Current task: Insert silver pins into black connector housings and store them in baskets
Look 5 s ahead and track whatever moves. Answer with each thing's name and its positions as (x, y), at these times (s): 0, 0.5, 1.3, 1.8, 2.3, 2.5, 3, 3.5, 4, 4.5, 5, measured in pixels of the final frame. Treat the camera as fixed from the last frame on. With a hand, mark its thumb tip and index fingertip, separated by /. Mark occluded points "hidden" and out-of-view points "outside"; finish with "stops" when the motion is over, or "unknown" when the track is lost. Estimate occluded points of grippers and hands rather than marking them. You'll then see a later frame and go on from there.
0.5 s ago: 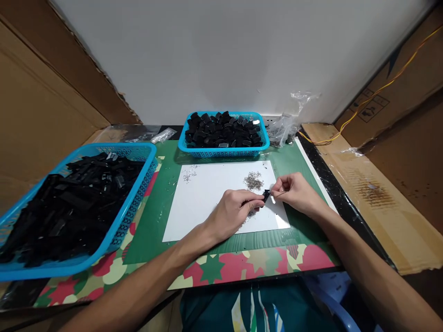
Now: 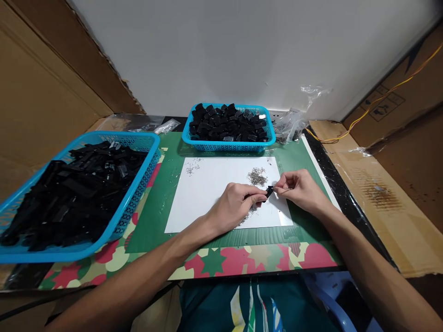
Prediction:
black connector housing: (269, 191) (269, 191) (262, 168) (252, 166) (259, 174) (258, 171) (253, 168) (264, 178) (270, 189) stops
thin metal pick tool: (280, 188) (279, 188) (290, 167) (280, 173) (273, 181) (273, 177) (270, 181) (295, 169) (280, 185) stops
left hand: (263, 196)/(270, 197) (263, 194)/(269, 198) (260, 176)/(263, 175) (255, 174)/(255, 174) (264, 187)/(269, 182) (262, 185)/(266, 184) (263, 181)/(262, 182) (266, 192)/(272, 187) (267, 197)/(273, 199) (265, 195)/(272, 198) (267, 201)/(275, 202)
right hand: (275, 191)/(279, 194) (276, 192)/(277, 194) (288, 163)/(281, 167) (278, 166)/(277, 173) (272, 173)/(274, 181) (271, 171)/(269, 179) (265, 181)/(263, 186) (283, 169)/(288, 177) (275, 188)/(278, 193) (273, 186)/(279, 194) (273, 188)/(281, 197)

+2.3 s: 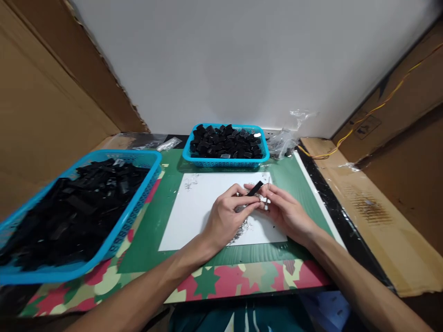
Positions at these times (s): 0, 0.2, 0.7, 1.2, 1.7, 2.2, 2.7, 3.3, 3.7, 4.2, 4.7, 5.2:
black connector housing: (254, 190) (253, 188) (248, 185) (259, 194) (265, 205) (264, 205) (264, 208) (264, 207) (264, 207) (264, 206) (264, 206) (228, 168)
thin metal pick tool: (267, 197) (266, 194) (264, 197) (287, 186) (275, 200) (271, 200) (273, 202) (274, 201) (273, 197) (271, 193) (271, 195) (270, 188)
left hand: (258, 203)/(263, 198) (257, 201)/(260, 200) (257, 198)/(256, 198) (260, 208)/(266, 203) (261, 213)/(268, 215) (260, 211)/(267, 214) (262, 217)/(269, 218) (259, 214)/(267, 216) (258, 214)/(267, 216) (258, 213)/(266, 215) (259, 209)/(265, 214) (222, 175)/(228, 174)
right hand: (265, 190)/(267, 198) (265, 188)/(263, 196) (259, 198)/(258, 202) (276, 186)/(282, 193) (270, 203)/(273, 209) (268, 202)/(274, 209) (268, 204)/(276, 213) (271, 201)/(271, 210) (283, 182)/(280, 182) (267, 190)/(274, 195) (269, 187)/(275, 192) (274, 172)/(269, 176)

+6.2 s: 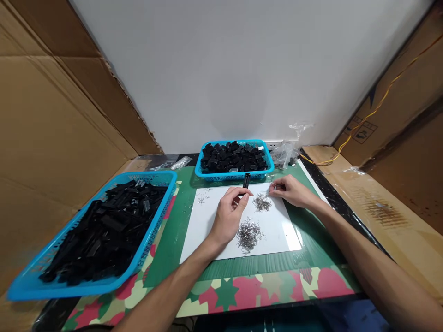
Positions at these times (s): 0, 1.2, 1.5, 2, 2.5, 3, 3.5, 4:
black connector housing: (246, 182) (256, 189) (254, 188) (244, 182) (251, 187) (246, 180) (249, 185) (255, 190)
thin metal pick tool: (278, 185) hidden hidden (278, 204) (278, 204) (278, 205) hidden hidden
left hand: (249, 194)/(252, 196) (258, 202)/(260, 204) (258, 200)/(258, 204) (248, 195)/(253, 197) (256, 200)/(261, 200) (249, 194)/(253, 195) (251, 196)/(256, 199) (260, 204)/(262, 204)
right hand: (269, 192)/(273, 197) (259, 202)/(262, 206) (259, 198)/(260, 201) (271, 212)/(275, 215) (268, 213)/(274, 217) (271, 207)/(270, 212) (261, 220)/(261, 221) (262, 206)/(268, 210)

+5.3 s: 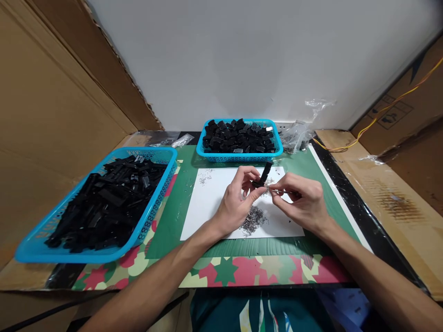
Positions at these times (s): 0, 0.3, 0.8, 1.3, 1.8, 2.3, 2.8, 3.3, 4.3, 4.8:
black connector housing: (265, 175) (267, 176) (271, 180) (272, 180) (270, 178) (274, 183) (268, 189) (274, 198) (264, 204) (271, 198)
thin metal pick tool: (278, 192) hidden hidden hidden hidden hidden hidden hidden (277, 181) (284, 176)
left hand: (267, 188)/(260, 177) (270, 191)/(264, 171) (268, 192)/(269, 177) (271, 193)/(276, 179) (268, 189)/(275, 178) (263, 182)/(276, 187) (267, 197)/(267, 190) (270, 204)/(268, 198) (271, 207)/(270, 207) (266, 203)/(268, 199)
right hand: (276, 191)/(273, 193) (274, 192)/(271, 196) (273, 196)/(270, 200) (275, 196)/(274, 202) (272, 193)/(266, 193) (278, 189)/(269, 189) (275, 193)/(268, 196) (283, 181)/(275, 183) (267, 190)/(271, 196) (274, 182)/(276, 186)

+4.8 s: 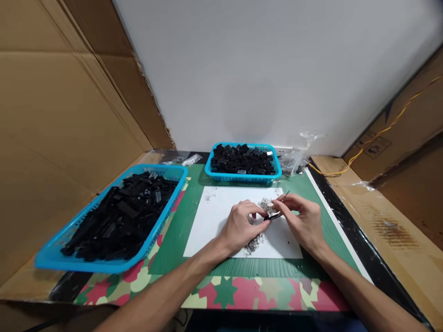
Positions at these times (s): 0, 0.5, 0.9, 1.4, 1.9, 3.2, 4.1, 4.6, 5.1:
black connector housing: (273, 216) (233, 164) (224, 141) hidden hidden hidden hidden hidden hidden
black connector housing: hidden hidden hidden hidden hidden hidden (252, 197) (255, 191) (260, 190)
thin metal pick tool: (284, 196) (302, 186) (287, 192) (282, 198) (277, 199) hidden hidden hidden hidden
left hand: (268, 221)/(270, 217) (237, 165)/(234, 164) (226, 137)/(226, 137) (228, 134)/(226, 134) (229, 142)/(227, 139) (143, 173)/(141, 173) (255, 191)/(251, 191) (251, 189)/(249, 188) (255, 191)/(257, 194)
right hand: (275, 201)/(277, 205) (294, 188)/(291, 191) (282, 199)/(279, 203) (280, 203)/(275, 206) (275, 205)/(272, 210) (278, 207)/(272, 212) (273, 233)/(274, 235) (272, 230)/(272, 231) (271, 226)/(268, 232)

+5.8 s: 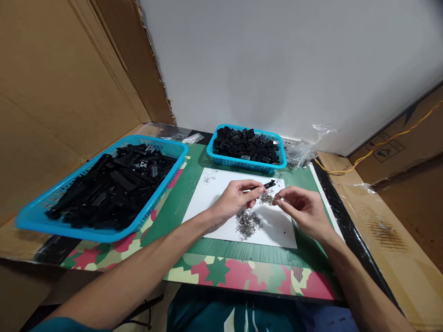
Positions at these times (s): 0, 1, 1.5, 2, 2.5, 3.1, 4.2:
black connector housing: (268, 185) (271, 188) (268, 188) (273, 205) (273, 207) (278, 201) (285, 225)
thin metal pick tool: (281, 200) (282, 198) (292, 193) (291, 198) (286, 201) (294, 195) hidden
left hand: (267, 190)/(266, 193) (274, 199)/(270, 199) (270, 195)/(273, 192) (265, 207)/(272, 204) (269, 211)/(273, 205) (271, 205)/(276, 201) (281, 205)/(278, 205)
right hand: (275, 202)/(276, 200) (273, 199)/(272, 200) (281, 191)/(282, 195) (285, 204)/(287, 209) (284, 209)/(284, 213) (287, 198)/(288, 202) (282, 210)/(284, 212)

